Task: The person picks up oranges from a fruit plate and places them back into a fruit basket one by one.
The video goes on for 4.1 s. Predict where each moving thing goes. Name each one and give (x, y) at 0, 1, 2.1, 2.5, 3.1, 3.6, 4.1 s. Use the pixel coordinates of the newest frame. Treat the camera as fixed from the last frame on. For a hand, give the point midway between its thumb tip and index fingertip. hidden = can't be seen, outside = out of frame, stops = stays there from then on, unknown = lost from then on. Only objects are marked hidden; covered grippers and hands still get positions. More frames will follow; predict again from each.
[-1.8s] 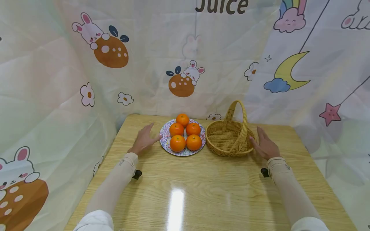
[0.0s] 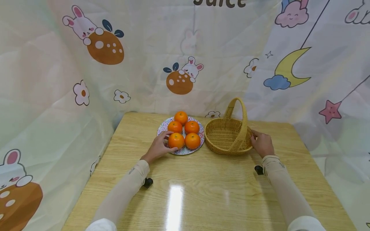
orange: (176, 141) (210, 121) (236, 134) (241, 136) stops
left hand: (176, 141) (209, 120) (227, 133) (227, 135) (225, 132) (220, 123) (208, 124)

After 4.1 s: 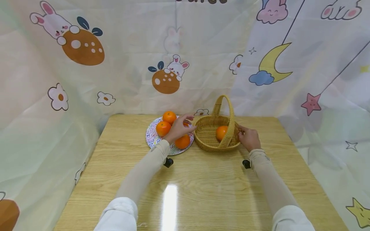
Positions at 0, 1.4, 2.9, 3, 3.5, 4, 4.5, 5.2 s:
orange: (182, 141) (182, 140) (194, 123) (196, 123) (205, 128) (210, 132) (209, 133) (209, 136)
left hand: (196, 122) (188, 139) (202, 121) (204, 121) (213, 127) (218, 132) (217, 136) (216, 139)

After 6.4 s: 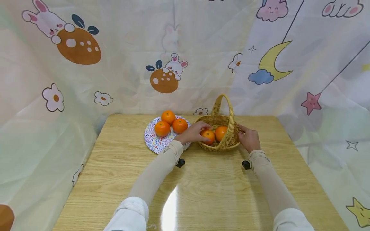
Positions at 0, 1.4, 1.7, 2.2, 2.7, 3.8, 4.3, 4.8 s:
orange: (162, 129) (162, 129) (162, 129) (162, 129) (162, 128) (161, 125) (171, 113) (195, 112)
left hand: (212, 134) (176, 118) (172, 119) (169, 119) (166, 123) (164, 122) (176, 110) (200, 110)

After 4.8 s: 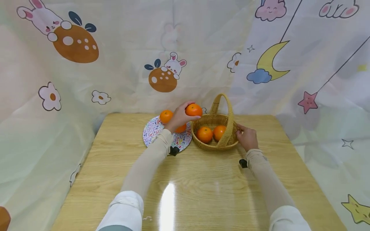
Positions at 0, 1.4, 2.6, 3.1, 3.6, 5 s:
orange: (194, 111) (208, 120) (216, 123) stops
left hand: (199, 109) (210, 115) (203, 114) (192, 113) (184, 120) (188, 118)

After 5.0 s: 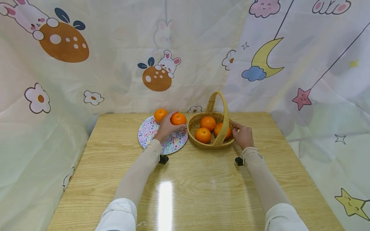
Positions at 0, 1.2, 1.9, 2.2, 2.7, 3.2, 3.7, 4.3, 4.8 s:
orange: (179, 120) (196, 120) (198, 123) (199, 125) stops
left hand: (183, 118) (201, 118) (203, 121) (203, 124) (201, 121) (184, 112) (168, 108) (162, 111) (162, 111)

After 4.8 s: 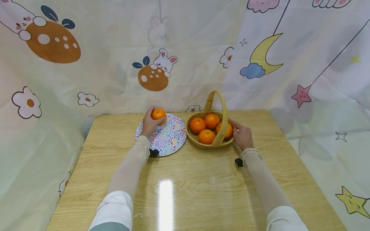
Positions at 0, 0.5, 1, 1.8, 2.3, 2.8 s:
orange: (158, 116) (158, 117) (166, 113) (193, 114) (205, 117) (211, 121)
left hand: (160, 112) (160, 114) (167, 110) (197, 111) (209, 115) (214, 119)

